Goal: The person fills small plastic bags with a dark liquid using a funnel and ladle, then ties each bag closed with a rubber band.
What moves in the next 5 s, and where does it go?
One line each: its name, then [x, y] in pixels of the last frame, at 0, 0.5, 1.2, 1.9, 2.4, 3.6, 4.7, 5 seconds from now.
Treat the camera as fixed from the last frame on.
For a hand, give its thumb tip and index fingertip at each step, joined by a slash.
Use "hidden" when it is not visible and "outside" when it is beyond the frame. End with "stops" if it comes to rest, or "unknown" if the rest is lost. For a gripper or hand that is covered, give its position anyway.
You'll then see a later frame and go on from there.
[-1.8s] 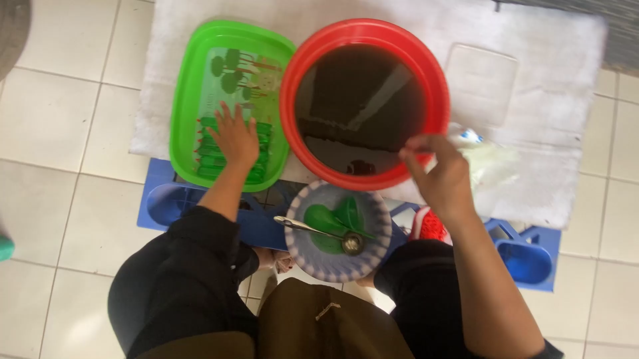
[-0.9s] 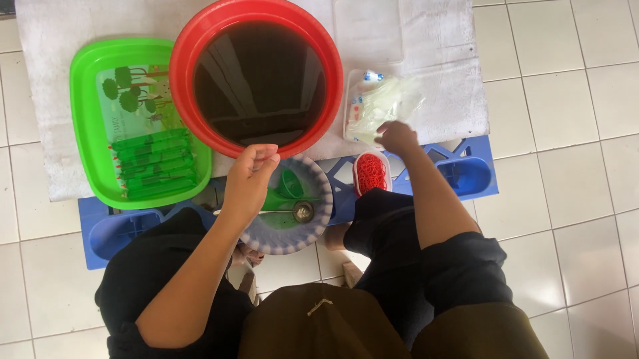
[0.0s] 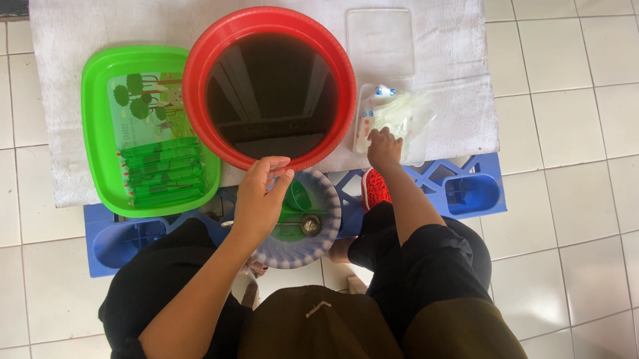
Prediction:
narrow clear plastic bag: hidden hidden [419, 126] [279, 153] [218, 158] [236, 184] [229, 151] [238, 155]
green plastic funnel: [298, 196] [298, 196] [298, 196] [298, 196] [298, 196] [298, 196] [296, 240] [295, 219]
left hand: [292, 171]/[286, 162] [289, 170]/[284, 161] [280, 172]/[277, 159] [267, 161]/[267, 149] [180, 149]/[192, 145] [244, 164]/[239, 155] [236, 157]/[223, 154] [243, 163]/[232, 161]
right hand: [372, 147]/[371, 142] [387, 134]/[395, 122] [438, 121]/[441, 119] [304, 146]/[299, 138] [278, 169]/[274, 155] [273, 169]/[273, 159] [307, 246]/[305, 243] [302, 224]/[304, 220]

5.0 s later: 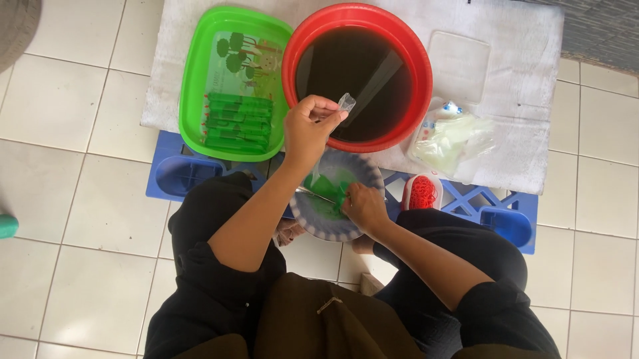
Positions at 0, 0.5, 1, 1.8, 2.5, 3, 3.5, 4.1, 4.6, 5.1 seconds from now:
narrow clear plastic bag: [344, 106] [347, 115] [344, 120] [348, 157] [341, 122] [340, 108] [338, 95] [327, 70] [326, 74] [326, 78]
green plastic funnel: [342, 194] [379, 131] [382, 106] [370, 104] [356, 76] [339, 60] [339, 53] [315, 32] stops
green plastic ladle: [324, 188] [324, 188] [324, 188] [324, 188] [326, 187] [325, 189] [356, 162] [339, 111] [374, 67] [356, 114]
left hand: [346, 114]/[337, 109] [345, 123]/[340, 120] [346, 128]/[340, 125] [360, 128]/[361, 116] [348, 101]/[344, 92] [336, 79]/[331, 74] [337, 76]/[334, 68] [317, 56]/[312, 34] [316, 60]/[311, 43] [317, 62]/[314, 45]
right hand: [349, 201]/[350, 198] [392, 139]/[394, 135] [396, 119]/[398, 114] [378, 123]/[373, 124] [352, 207]/[348, 204] [346, 201]/[347, 195] [373, 165]/[376, 163] [347, 99]/[349, 98] [379, 72]/[381, 73] [372, 139]/[369, 131]

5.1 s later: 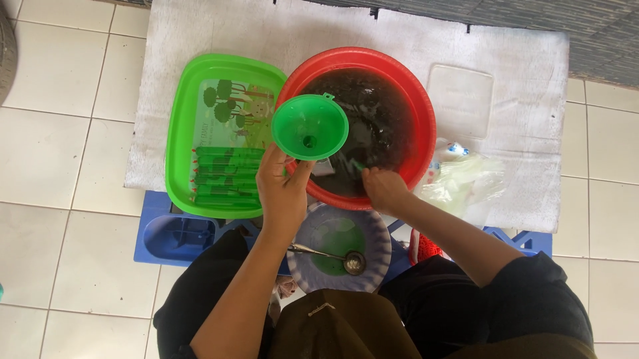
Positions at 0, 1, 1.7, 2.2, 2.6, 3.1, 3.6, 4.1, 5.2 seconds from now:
green plastic funnel: [310, 128] [311, 129] [316, 130] [308, 127] [311, 128] [314, 127] [308, 125] [304, 126] [299, 116]
green plastic ladle: [356, 166] hidden hidden [362, 103] [358, 159] [336, 162] [368, 95] [363, 148] [362, 140]
right hand: [374, 192]/[371, 183] [382, 131]/[390, 120] [327, 170]/[331, 164] [369, 116]/[374, 110] [368, 173]/[377, 166] [340, 168]/[343, 160] [385, 106]/[386, 104] [374, 159]/[382, 154] [392, 152]/[397, 164]

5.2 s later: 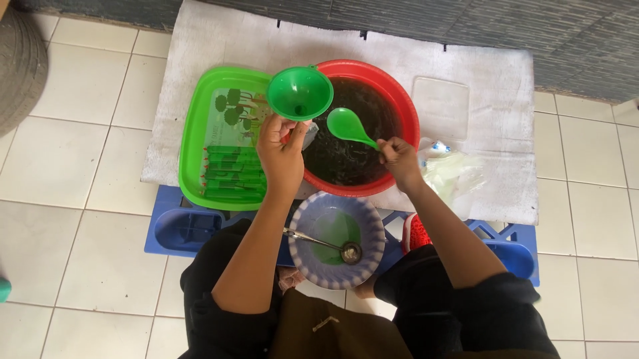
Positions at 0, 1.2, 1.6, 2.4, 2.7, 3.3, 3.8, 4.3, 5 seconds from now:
narrow clear plastic bag: [310, 135] [341, 148] [337, 150] [323, 150] [314, 147] [321, 148] [342, 156] [343, 155] [325, 152]
green plastic funnel: [300, 94] [346, 121] [345, 123] [325, 109] [317, 106] [322, 105] [352, 120] [352, 121] [330, 111]
green plastic ladle: [353, 130] [378, 107] [373, 114] [356, 153] [332, 167] [366, 105] [394, 96] [389, 104] [361, 143]
left hand: [306, 120]/[298, 108] [348, 139]/[342, 129] [344, 137]/[339, 129] [322, 127]/[320, 116] [316, 125]/[312, 111] [323, 127]/[319, 114] [347, 141]/[350, 135] [348, 140]/[349, 133] [328, 129]/[326, 119]
right hand: [380, 140]/[384, 151] [413, 123]/[421, 138] [404, 139]/[417, 135] [369, 161]/[375, 156] [351, 170]/[355, 175] [390, 118]/[392, 126] [433, 113]/[435, 123] [419, 130]/[427, 127] [379, 156]/[384, 150]

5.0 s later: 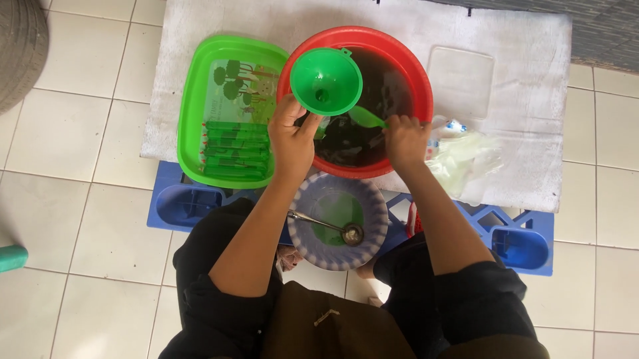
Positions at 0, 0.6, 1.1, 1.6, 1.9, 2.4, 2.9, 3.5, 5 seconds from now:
narrow clear plastic bag: [321, 130] [304, 127] [315, 126] [337, 138] [337, 137] [337, 139] [335, 137] [333, 134] [328, 132]
green plastic funnel: [326, 82] [307, 74] [318, 77] [343, 96] [342, 95] [348, 96] [349, 102] [344, 89] [337, 88]
green plastic ladle: [367, 119] [334, 147] [367, 91] [401, 59] [404, 63] [400, 65] [380, 81] [421, 38] [395, 63]
left hand: [323, 103]/[321, 92] [305, 101]/[299, 83] [316, 102]/[311, 89] [344, 116]/[343, 111] [345, 116]/[343, 113] [349, 117]/[347, 114] [348, 115]/[347, 108] [339, 114]/[340, 109] [334, 112]/[331, 101]
right hand: [386, 132]/[392, 126] [355, 152]/[354, 153] [393, 102]/[390, 103] [442, 81]/[436, 86] [447, 83]/[441, 89] [445, 84]/[439, 90] [421, 99]/[421, 94] [446, 72]/[451, 70] [429, 82]/[427, 86]

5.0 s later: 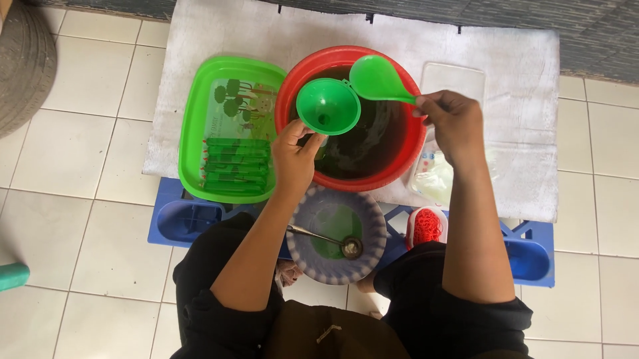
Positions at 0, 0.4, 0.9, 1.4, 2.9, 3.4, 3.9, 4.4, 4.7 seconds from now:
narrow clear plastic bag: [321, 149] [332, 154] [331, 154] [328, 152] [307, 145] [329, 153] stops
green plastic funnel: [329, 107] [344, 114] [343, 113] [339, 108] [308, 94] [338, 110] stops
green plastic ladle: [384, 83] [394, 85] [383, 89] [388, 81] [358, 119] [402, 82] [391, 89] stops
left hand: [327, 129]/[324, 119] [340, 135]/[339, 123] [337, 135]/[339, 125] [332, 133]/[334, 125] [308, 121]/[307, 111] [333, 134]/[334, 127] stops
right hand: [417, 100]/[416, 103] [442, 104]/[437, 107] [426, 111]/[426, 106] [421, 107]/[431, 106] [385, 129]/[383, 131] [438, 99]/[439, 109] [435, 105]/[435, 115] [430, 106]/[431, 115] [428, 107]/[429, 115]

